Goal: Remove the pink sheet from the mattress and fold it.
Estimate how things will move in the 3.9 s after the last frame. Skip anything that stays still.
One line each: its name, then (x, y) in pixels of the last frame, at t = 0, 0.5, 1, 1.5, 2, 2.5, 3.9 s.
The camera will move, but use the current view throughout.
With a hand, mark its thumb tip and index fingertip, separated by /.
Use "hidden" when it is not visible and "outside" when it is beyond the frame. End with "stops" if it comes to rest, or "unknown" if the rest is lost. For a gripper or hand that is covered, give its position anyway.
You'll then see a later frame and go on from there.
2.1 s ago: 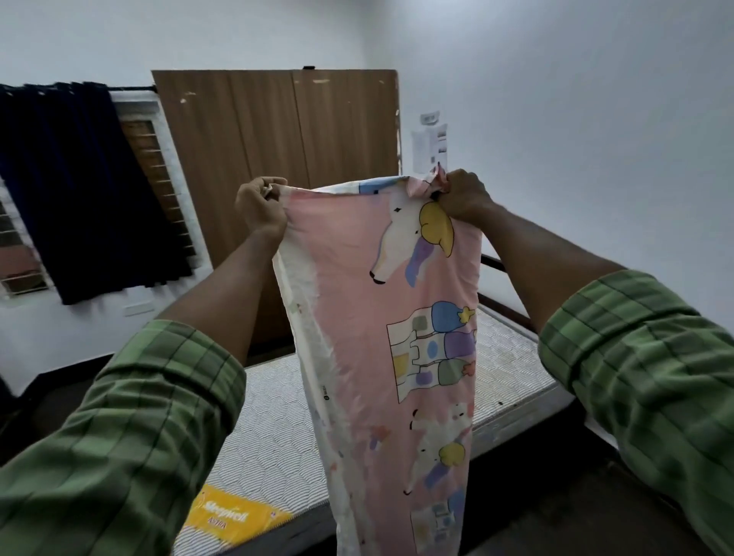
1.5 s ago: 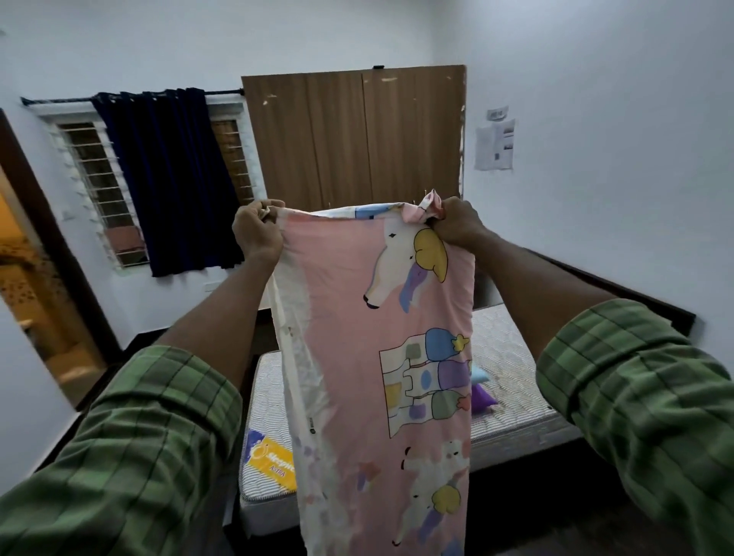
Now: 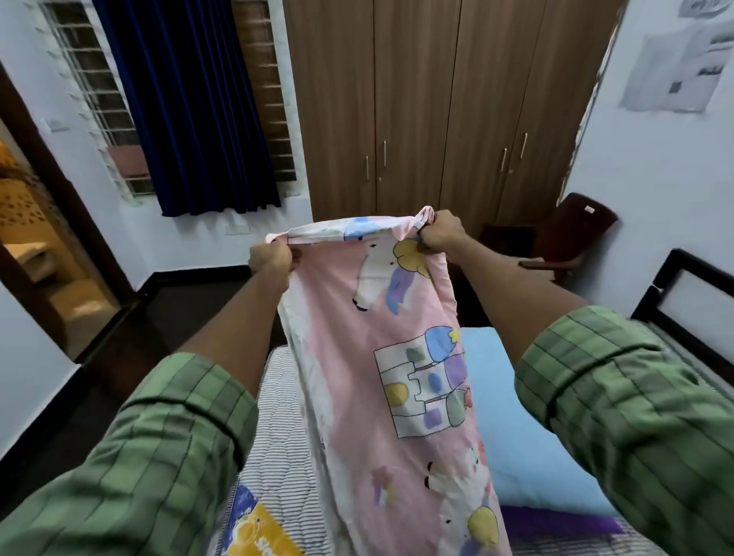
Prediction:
pink unicorn-print sheet: (390, 395) (355, 366) (359, 398) (367, 438) (367, 446) (370, 470) (386, 503)
left hand: (278, 242)/(289, 251) (284, 257)/(287, 256) (324, 327)/(304, 312) (342, 390)/(335, 387) (352, 502)/(334, 479) outside outside
right hand: (419, 234)/(422, 235) (378, 250)/(375, 249) (370, 311)/(383, 297) (381, 389)/(389, 382) (412, 503)/(423, 475) outside/(466, 535) outside

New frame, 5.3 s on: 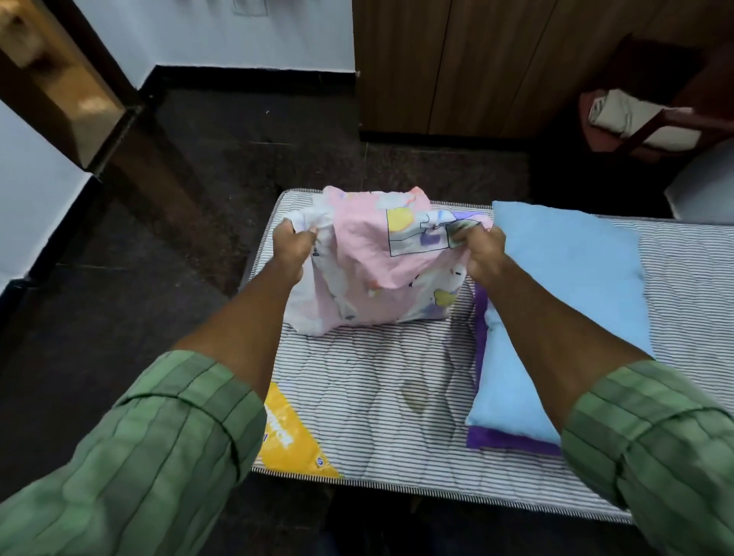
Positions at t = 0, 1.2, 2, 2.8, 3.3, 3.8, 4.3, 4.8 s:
pink unicorn-print sheet: (378, 261) (367, 339) (373, 339) (369, 319) (369, 326) (369, 325) (370, 320) (376, 314)
left hand: (314, 235)/(313, 232) (312, 431)/(276, 446) (335, 388)/(333, 388) (318, 426)/(305, 421) (319, 434)/(305, 442) (320, 367)/(306, 347) (338, 277)/(319, 268) (344, 235)/(333, 239)
right hand: (452, 243)/(459, 229) (418, 442)/(455, 444) (416, 388)/(422, 386) (436, 409)/(438, 410) (429, 445)/(447, 446) (416, 375)/(428, 356) (418, 278)/(433, 267) (408, 229)/(420, 228)

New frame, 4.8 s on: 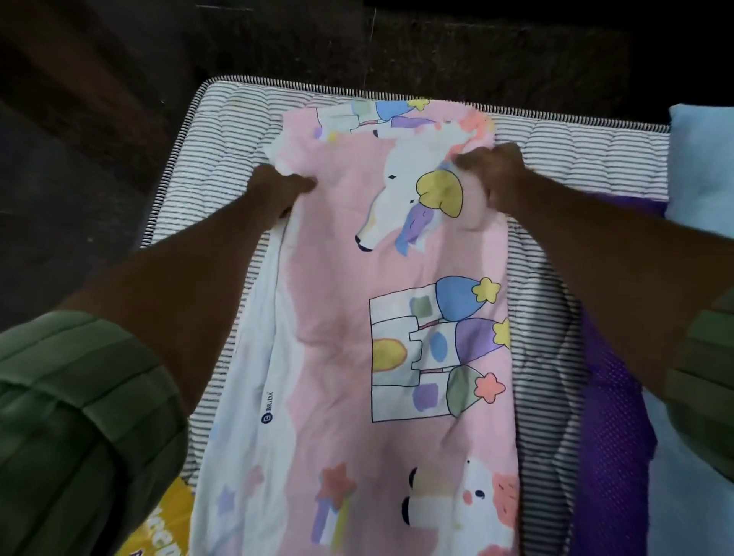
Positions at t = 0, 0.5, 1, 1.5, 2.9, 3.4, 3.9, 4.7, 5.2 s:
pink unicorn-print sheet: (378, 332) (363, 404) (366, 455) (368, 442) outside (366, 539) outside outside hidden
left hand: (320, 179)/(298, 185) (273, 274)/(271, 261) (228, 377)/(244, 371) (304, 336)/(279, 262) outside (282, 528)/(248, 482) outside outside unknown
right hand: (450, 168)/(471, 164) (483, 232)/(475, 215) (502, 389)/(498, 390) (433, 346)/(442, 255) outside outside/(532, 512) (345, 542)/(368, 448) outside unknown

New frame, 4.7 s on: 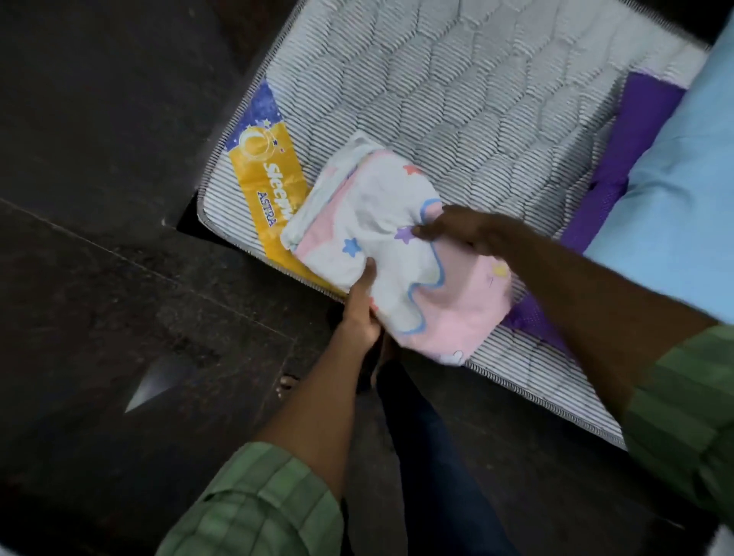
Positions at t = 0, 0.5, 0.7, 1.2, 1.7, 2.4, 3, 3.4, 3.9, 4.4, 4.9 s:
pink unicorn-print sheet: (396, 252) (180, 278) outside outside outside outside outside outside outside outside outside
left hand: (375, 258)/(390, 263) (93, 240)/(127, 216) outside outside outside outside outside outside outside outside outside
right hand: (412, 237)/(414, 237) (222, 215)/(242, 194) outside/(58, 79) outside outside outside outside outside outside outside outside

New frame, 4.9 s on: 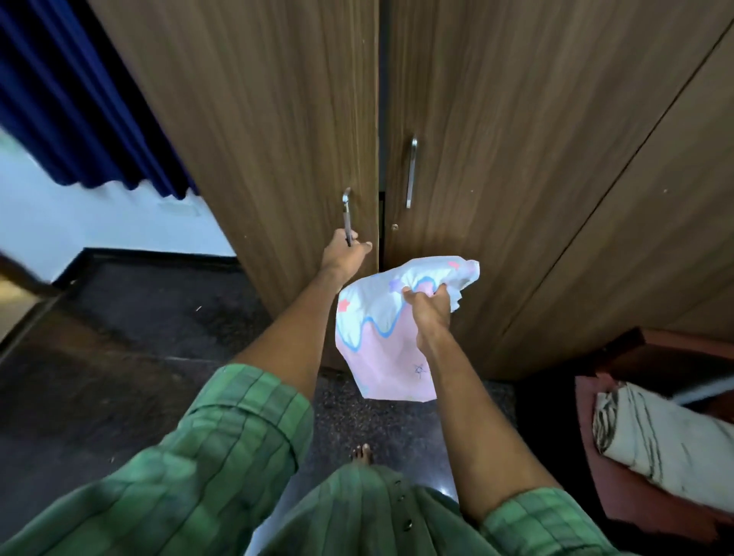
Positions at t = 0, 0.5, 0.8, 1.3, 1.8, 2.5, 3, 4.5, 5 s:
pink unicorn-print sheet: (392, 328) (385, 386) (343, 375) (263, 419) (281, 355) (286, 171) (301, 86) (316, 107) (316, 107)
brown wooden wardrobe door: (281, 161) (225, 183) (214, 163) (135, 209) (50, 147) (50, 147) (50, 147) (50, 147) (114, 202)
left hand: (370, 243)/(357, 240) (333, 280)/(289, 296) (303, 298)/(273, 309) (164, 358)/(153, 360) (229, 333)/(230, 333) (252, 155)/(255, 152) (268, 79)/(234, 44) (124, 331)/(132, 316) (67, 348)/(94, 341)
right hand: (408, 287)/(432, 281) (377, 332)/(390, 304) (320, 324)/(322, 302) (255, 374)/(250, 346) (275, 315)/(276, 289) (298, 123)/(309, 101) (311, 73)/(355, 61) (181, 315)/(186, 302) (135, 364)/(137, 346)

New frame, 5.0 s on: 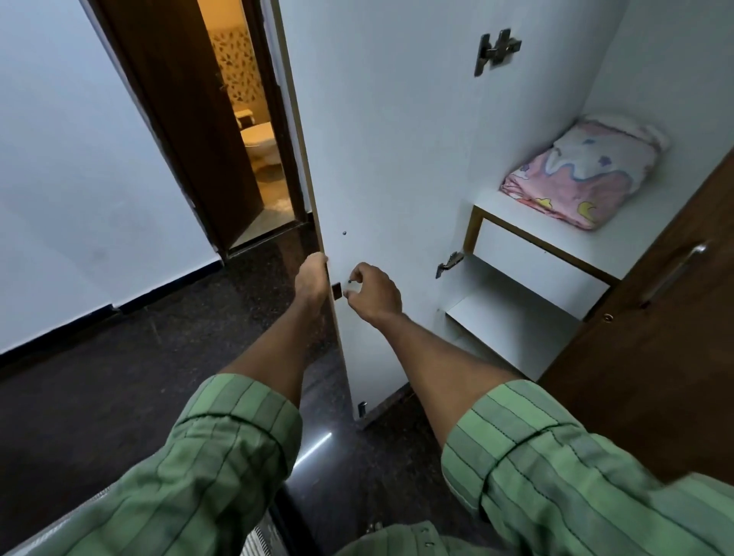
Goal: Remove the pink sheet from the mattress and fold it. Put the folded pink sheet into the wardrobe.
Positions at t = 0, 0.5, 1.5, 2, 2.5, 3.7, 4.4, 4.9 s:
brown wooden wardrobe door: (384, 183) (457, 206) (559, 146) (580, 164) (580, 164) hidden hidden hidden
left hand: (324, 259)/(335, 264) (436, 283)/(439, 321) (600, 260)/(574, 269) (674, 393)/(649, 403) outside outside outside unknown
right hand: (346, 292)/(354, 282) (445, 325)/(467, 318) (604, 301)/(601, 310) (688, 408)/(682, 414) outside outside outside unknown

